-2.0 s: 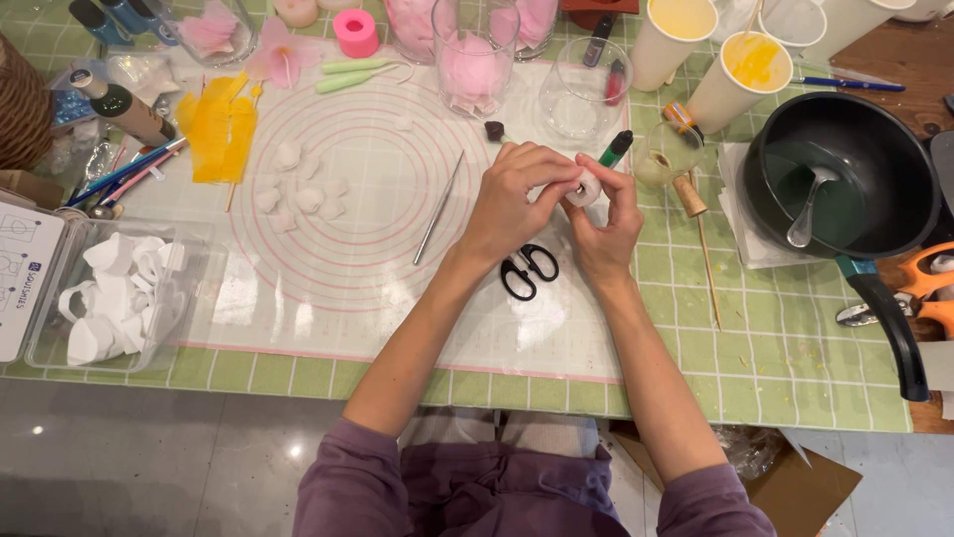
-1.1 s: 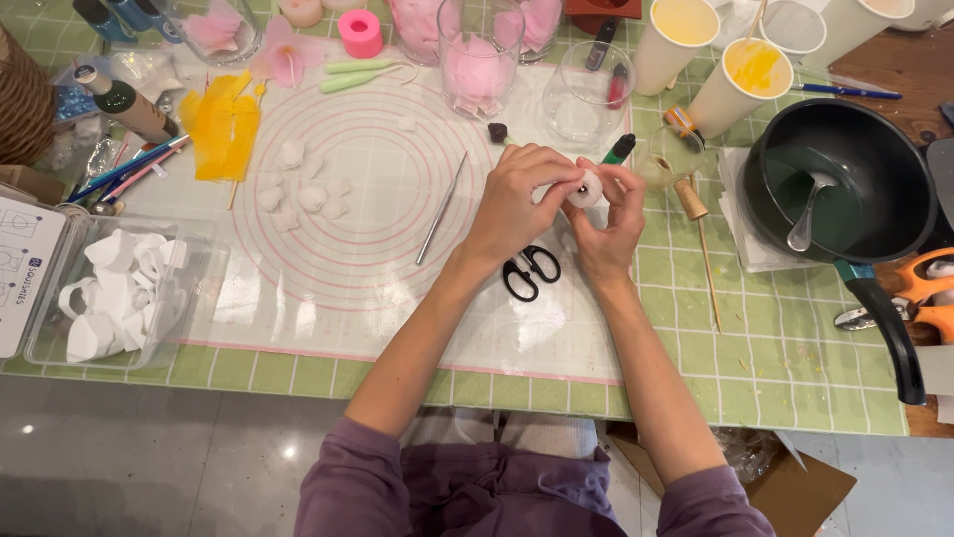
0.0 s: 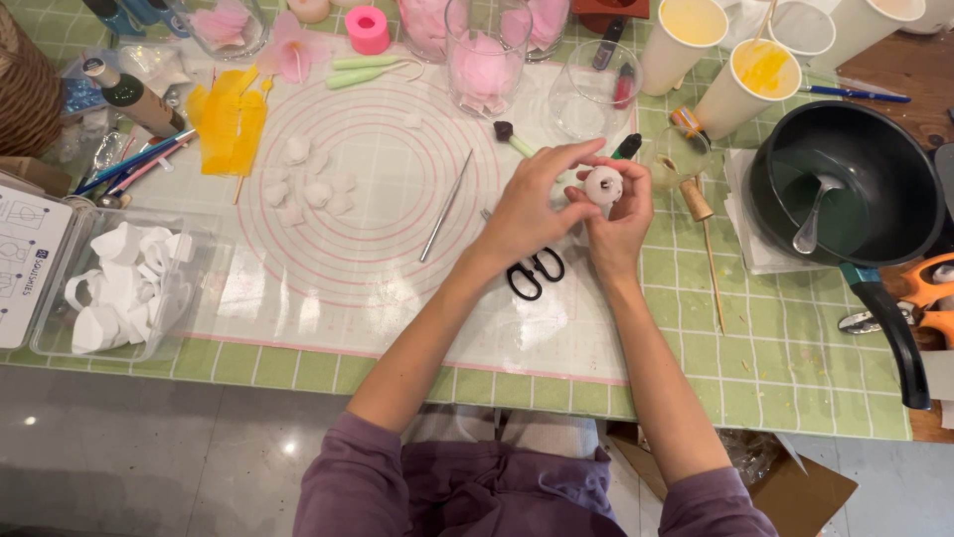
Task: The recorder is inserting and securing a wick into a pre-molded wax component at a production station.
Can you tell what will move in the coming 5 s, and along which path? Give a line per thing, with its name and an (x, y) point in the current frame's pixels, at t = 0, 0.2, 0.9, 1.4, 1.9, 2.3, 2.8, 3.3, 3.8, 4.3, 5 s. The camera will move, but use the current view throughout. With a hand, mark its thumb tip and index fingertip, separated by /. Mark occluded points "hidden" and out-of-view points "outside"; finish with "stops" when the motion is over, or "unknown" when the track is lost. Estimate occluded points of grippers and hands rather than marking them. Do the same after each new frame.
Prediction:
white wax flower bud with wick: (602, 185) (597, 187) (583, 189) (576, 190) (565, 190) (572, 193) (579, 183) (579, 191) (568, 193) stops
white wax petal: (317, 163) (317, 163) (317, 163) hidden hidden hidden hidden (816, 134) (535, 142) (562, 172) hidden
left hand: (589, 210)/(598, 140) (596, 214)/(606, 144) (500, 141)/(498, 96) (313, 160)/(318, 153) (642, 61)/(645, 46) (810, 137)/(826, 130) (788, 163)/(798, 167) (799, 126)/(804, 127) (558, 137)/(555, 134) (563, 165)/(561, 163) (565, 176)/(570, 170)
right hand: (572, 192)/(605, 164) (575, 195)/(603, 165) (556, 201)/(569, 175) (547, 206)/(564, 177) (538, 208)/(556, 178) (538, 201)/(566, 176) (552, 186)/(565, 167) (549, 205)/(577, 175) (543, 213)/(566, 177) (546, 214)/(566, 163) (545, 208)/(573, 165)

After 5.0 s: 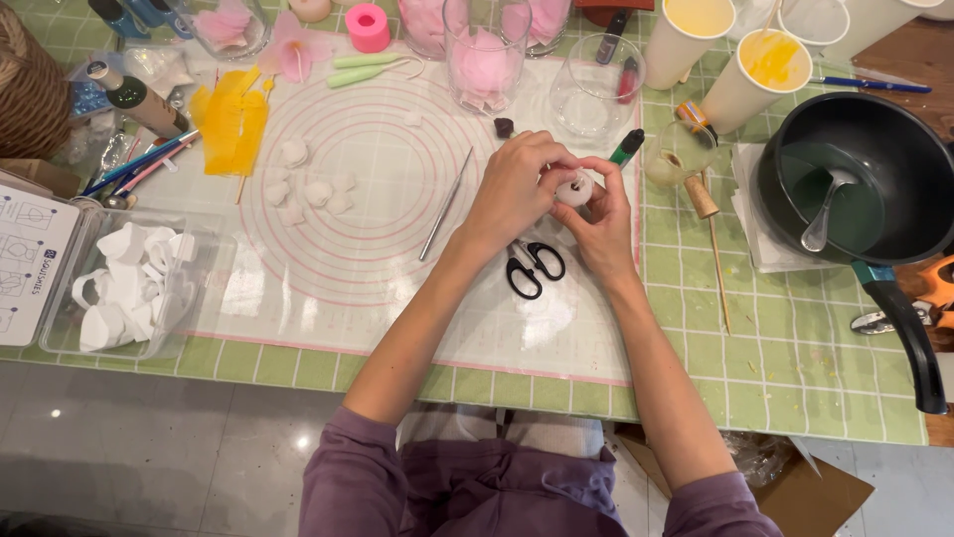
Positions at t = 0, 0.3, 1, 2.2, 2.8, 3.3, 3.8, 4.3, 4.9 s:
left hand: (567, 173)/(572, 167) (568, 175)/(573, 170) (569, 186)/(566, 164) (571, 201)/(570, 165) stops
right hand: (547, 206)/(576, 162) (549, 205)/(580, 162) (554, 201)/(583, 165) (556, 199)/(574, 165) (561, 196)/(591, 164) (564, 194)/(595, 169) (567, 193)/(600, 167) stops

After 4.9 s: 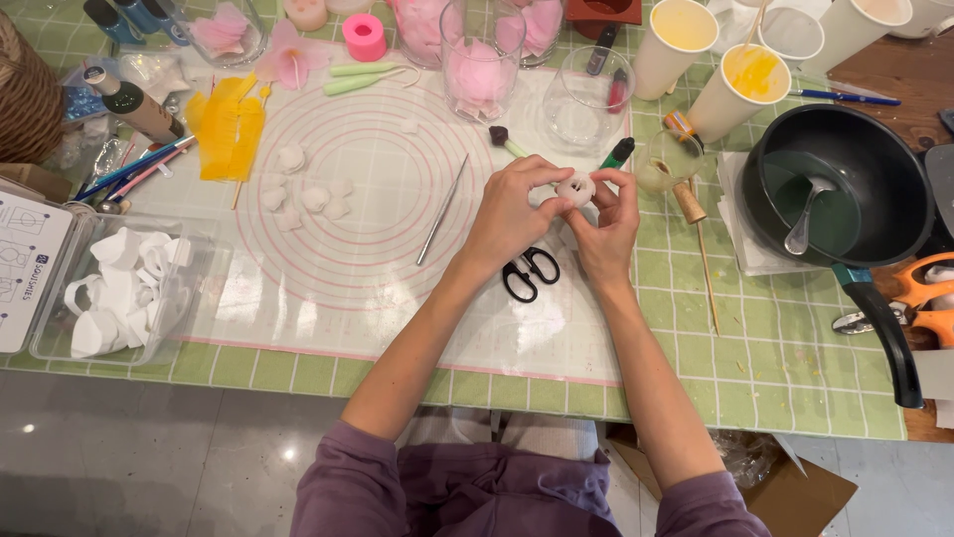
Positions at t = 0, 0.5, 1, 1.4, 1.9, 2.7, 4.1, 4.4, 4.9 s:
white wax flower bud with wick: (577, 188) (578, 188) (585, 189) (582, 188) (577, 187) (592, 186) (565, 207) (589, 200) (592, 196)
left hand: (567, 204)/(571, 169) (564, 207)/(572, 168) (578, 217)/(583, 169) (580, 220)/(583, 166) (579, 215)/(580, 167) (564, 202)/(594, 165) (573, 188)/(570, 161) (559, 156)/(561, 147) (578, 211)/(591, 177)
right hand: (561, 200)/(593, 175) (559, 200)/(599, 169) (563, 202)/(589, 169) (565, 200)/(588, 169) (557, 201)/(594, 158) (618, 173)/(612, 141) (586, 186)/(576, 159) (617, 174)/(575, 165) (622, 176)/(573, 175)

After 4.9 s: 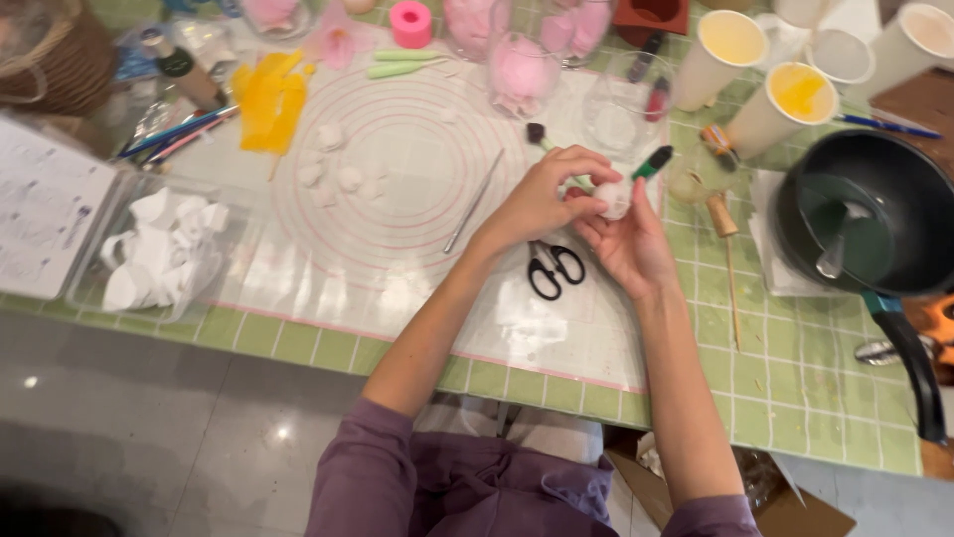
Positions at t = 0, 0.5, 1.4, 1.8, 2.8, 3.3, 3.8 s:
white wax flower bud with wick: (613, 197) (607, 190) (603, 185) (590, 181) (610, 179) (620, 189) (615, 191)
white wax petal: (374, 170) (374, 170) (406, 115) hidden hidden (816, 107) hidden
left hand: (597, 210)/(614, 177) (599, 189)/(606, 169) (400, 123)/(416, 100) (855, 152)/(861, 145) (839, 181)/(839, 187) (801, 88)/(803, 75) (593, 139)/(595, 139)
right hand: (644, 180)/(596, 175) (587, 215)/(586, 190) (589, 193)/(595, 174) (573, 196)/(594, 172) (594, 189)/(612, 162) (600, 204)/(628, 175) (592, 205)/(624, 176)

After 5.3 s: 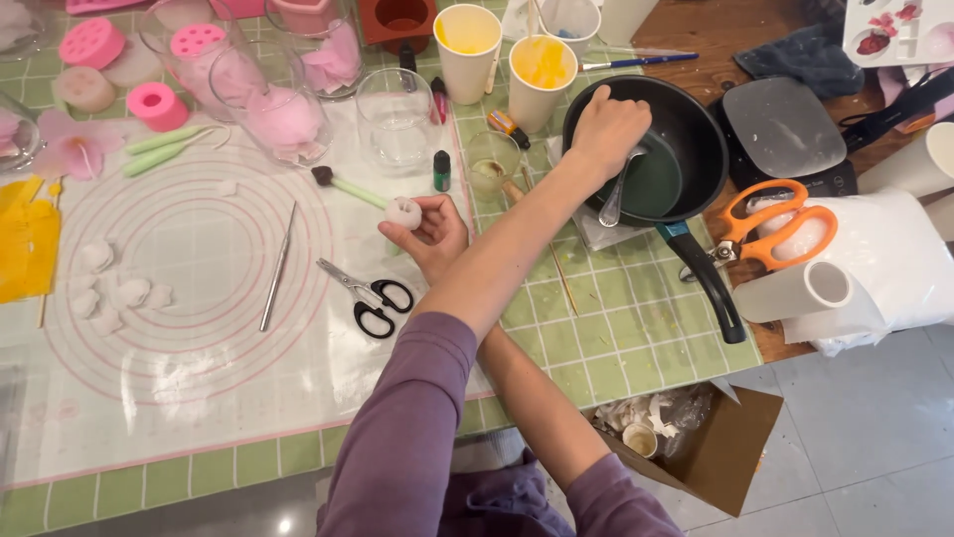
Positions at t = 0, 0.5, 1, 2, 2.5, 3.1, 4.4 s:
white wax flower bud with wick: (404, 213) (407, 217) (412, 228) (410, 233) (413, 232) (413, 234) (417, 239)
white wax petal: hidden hidden (415, 120) (391, 215) hidden hidden hidden
left hand: (614, 140)/(629, 126) (607, 142)/(634, 111) (410, 126)/(406, 98) (390, 215)/(385, 193) (396, 222)/(385, 212) (387, 226)/(379, 214) (390, 251)/(387, 233)
right hand: (384, 227)/(408, 206) (389, 232)/(411, 206) (397, 249)/(423, 218) (395, 250)/(424, 219) (400, 251)/(410, 201) (400, 251)/(415, 211) (407, 256)/(428, 219)

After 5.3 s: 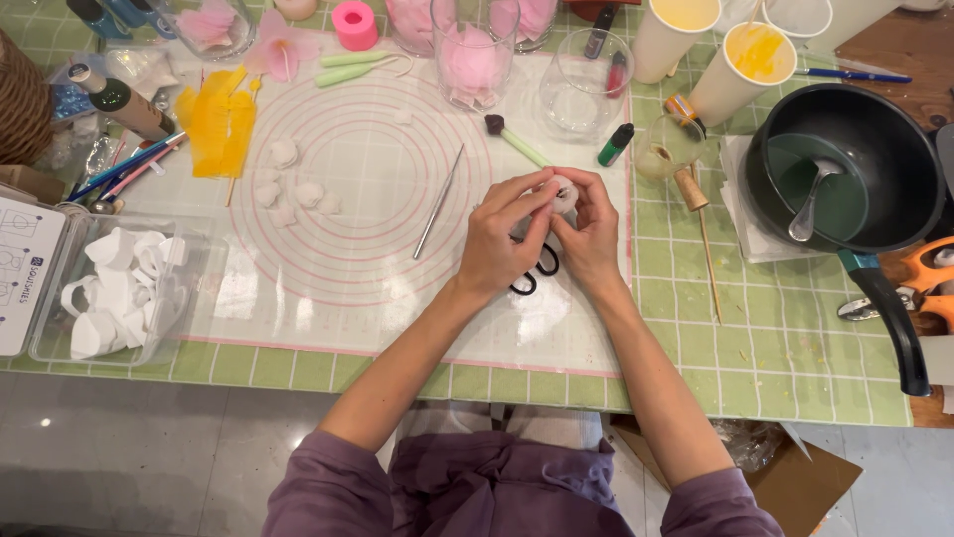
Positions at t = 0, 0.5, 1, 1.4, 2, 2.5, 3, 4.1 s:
left hand: (546, 211)/(555, 186) (535, 206)/(534, 157) (534, 202)/(535, 160) (531, 208)/(543, 174) (530, 206)/(550, 180) (526, 210)/(548, 183) (527, 198)/(552, 181) (545, 198)/(549, 185)

